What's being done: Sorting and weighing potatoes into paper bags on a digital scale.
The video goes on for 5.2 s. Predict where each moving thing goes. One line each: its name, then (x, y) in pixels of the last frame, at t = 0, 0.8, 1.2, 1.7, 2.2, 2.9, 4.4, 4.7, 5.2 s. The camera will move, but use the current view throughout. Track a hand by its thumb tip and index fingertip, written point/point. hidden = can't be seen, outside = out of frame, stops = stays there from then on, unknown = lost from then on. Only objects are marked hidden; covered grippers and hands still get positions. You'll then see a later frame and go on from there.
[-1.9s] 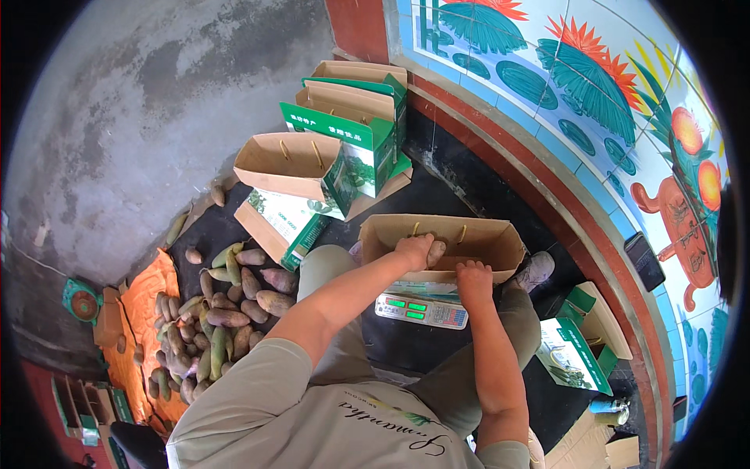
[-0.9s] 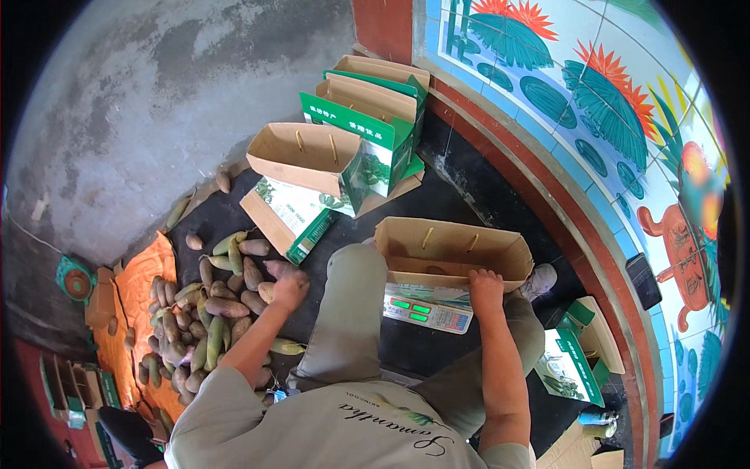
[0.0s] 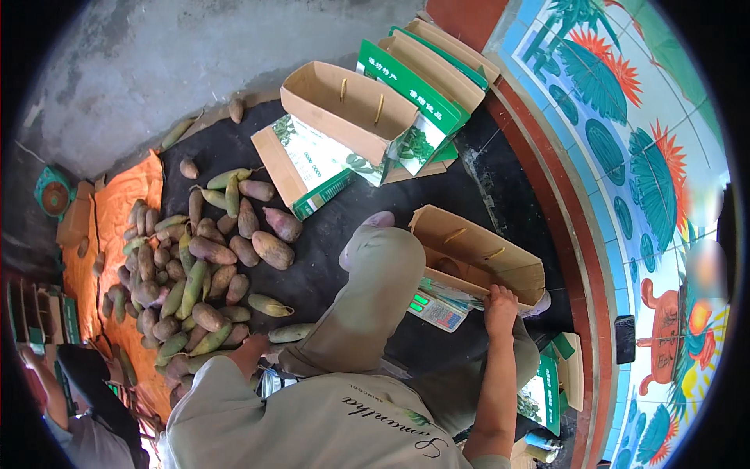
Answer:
large brown root vegetable: (207, 317) (207, 317) (207, 317) (207, 317) (207, 317) (204, 316) (263, 249) (386, 193) (441, 246)
left hand: (267, 353)/(266, 343) (283, 335)/(280, 325) (284, 327)/(281, 318) (285, 324)/(283, 317) (281, 324)/(278, 317) (228, 332)/(221, 310) (252, 256)/(253, 253) (362, 197)/(358, 176) (436, 245)/(441, 220)
right hand: (488, 300)/(494, 295) (487, 300)/(493, 289) (487, 297)/(489, 292) (494, 291)/(494, 291) (494, 289)/(496, 287) (514, 305)/(521, 283) (505, 301)/(512, 285) (481, 291)/(480, 287) (470, 282)/(470, 279)

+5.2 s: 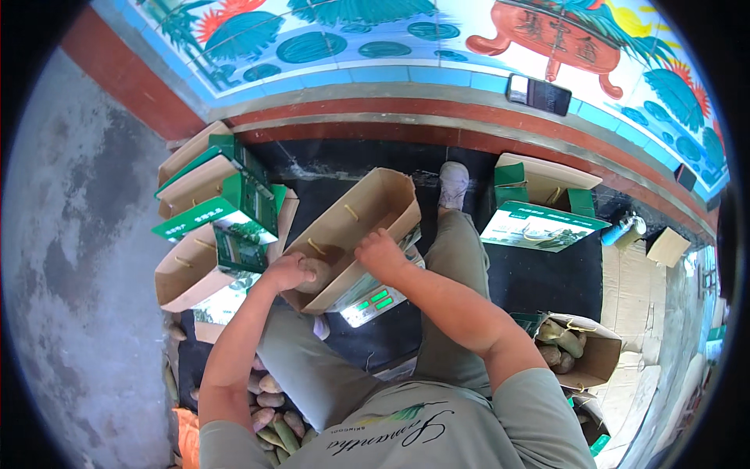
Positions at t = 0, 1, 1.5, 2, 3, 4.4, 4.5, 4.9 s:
large brown root vegetable: (312, 276) (337, 276) stops
left hand: (315, 276)/(304, 254) (292, 249)/(287, 234) (272, 363)/(270, 361) (341, 427)/(340, 421) (369, 446)/(371, 439) (371, 387)/(375, 378) (370, 385)/(374, 377) (373, 423)/(373, 415)
right hand: (368, 259)/(368, 256) (368, 259)/(368, 256) (373, 258)/(374, 255) (326, 278)/(314, 262) outside/(214, 449) (242, 422)/(222, 411) (273, 383)/(260, 375) (432, 209)/(436, 213)

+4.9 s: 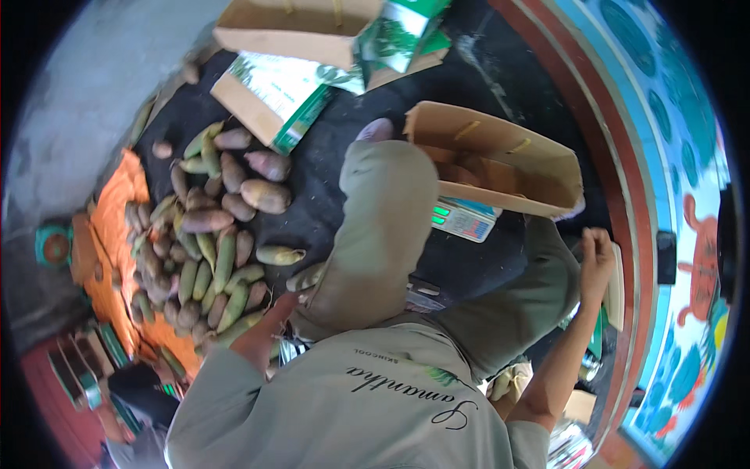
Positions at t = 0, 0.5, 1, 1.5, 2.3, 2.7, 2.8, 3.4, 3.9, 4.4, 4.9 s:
tapered brownish root vegetable: hidden (318, 294) (322, 307) (330, 303) (267, 212) (317, 109) (405, 107) (456, 152) stops
left hand: (310, 298)/(315, 289) (310, 306)/(314, 292) (315, 327)/(309, 309) (324, 319)/(313, 302) (278, 233)/(254, 220) (332, 143)/(303, 102) (420, 140)/(410, 84) (450, 118)/(453, 86) (302, 206)/(296, 198) (309, 280)/(313, 263) (319, 287)/(327, 267)
right hand: (588, 234)/(586, 239) (584, 244)/(580, 247) (587, 245)/(582, 247) (587, 248)/(585, 250) (573, 245)/(575, 243) (571, 239)/(573, 237) (568, 238)/(570, 237) (566, 236)/(570, 236) (567, 234)/(570, 233) (568, 240)/(571, 238) (566, 242)/(570, 240)

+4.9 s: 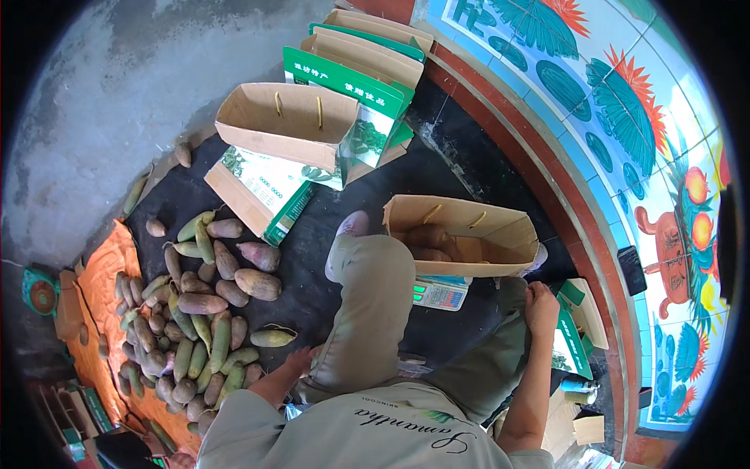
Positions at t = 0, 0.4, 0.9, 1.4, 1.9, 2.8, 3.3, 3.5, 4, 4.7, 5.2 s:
long green root vegetable: hidden hidden hidden hidden hidden (259, 283) (297, 198) (364, 196) (445, 220) (445, 228) (455, 231)
left hand: (311, 368)/(316, 350) (322, 361)/(332, 347) (332, 351)/(331, 342) (326, 346)/(326, 343) (310, 344)/(307, 334) (267, 293)/(242, 277) (299, 217)/(266, 197) (363, 208)/(337, 179) (442, 214)/(427, 186) (451, 226)/(436, 203) (450, 218)/(438, 214)
right hand: (532, 291)/(535, 288) (531, 292)/(534, 290) (532, 293)/(534, 290) (530, 293)/(533, 291) (528, 291)/(531, 289) (525, 291)/(528, 287) (487, 283)/(500, 255) (481, 286)/(493, 257) (480, 285)/(492, 258) (474, 281)/(483, 256) (474, 279)/(481, 260)

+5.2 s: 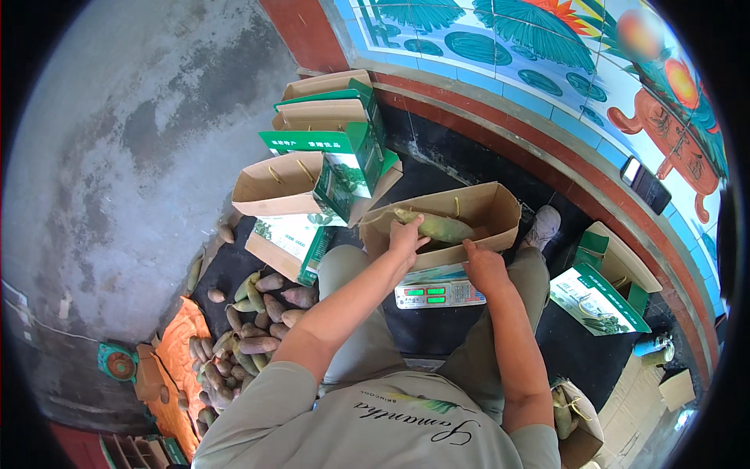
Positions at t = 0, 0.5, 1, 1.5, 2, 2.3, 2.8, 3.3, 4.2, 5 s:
long green root vegetable: (437, 226) (437, 242) stops
green root vegetable with long tail: hidden hidden hidden hidden hidden (335, 441) (320, 425) (321, 407) (278, 241) (403, 221)
left hand: (423, 216)/(416, 217) (411, 226)/(404, 213) (299, 284)/(296, 280) (332, 391)/(329, 386) (343, 424)/(339, 420) (322, 425)/(316, 420) (312, 426)/(310, 423) (324, 419)/(314, 405) (295, 250)/(272, 237) (405, 236)/(399, 206)
right hand: (470, 264)/(471, 244) (467, 263)/(471, 247) (472, 265)/(474, 244) (485, 265)/(484, 239) (497, 262)/(494, 240) (497, 262)/(494, 242) (497, 261)/(492, 241) (491, 262)/(487, 239) (474, 267)/(476, 245) (470, 266)/(473, 245)

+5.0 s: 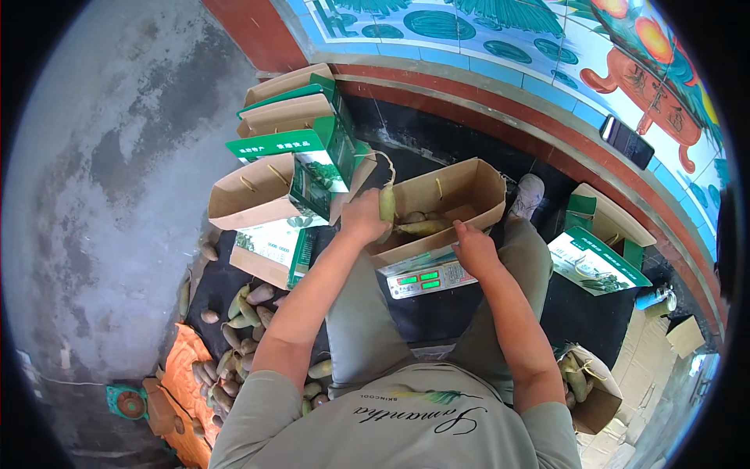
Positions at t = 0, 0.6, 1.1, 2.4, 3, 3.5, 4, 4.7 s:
green root vegetable with long tail: (386, 211) (387, 216) (395, 231) (397, 222) stops
right hand: (460, 247)/(461, 225) (460, 248)/(461, 224) (460, 247)/(461, 223) (504, 377)/(488, 343) (417, 403)/(407, 353) (423, 415)/(415, 345) (401, 444)/(397, 356) (313, 467)/(321, 366)

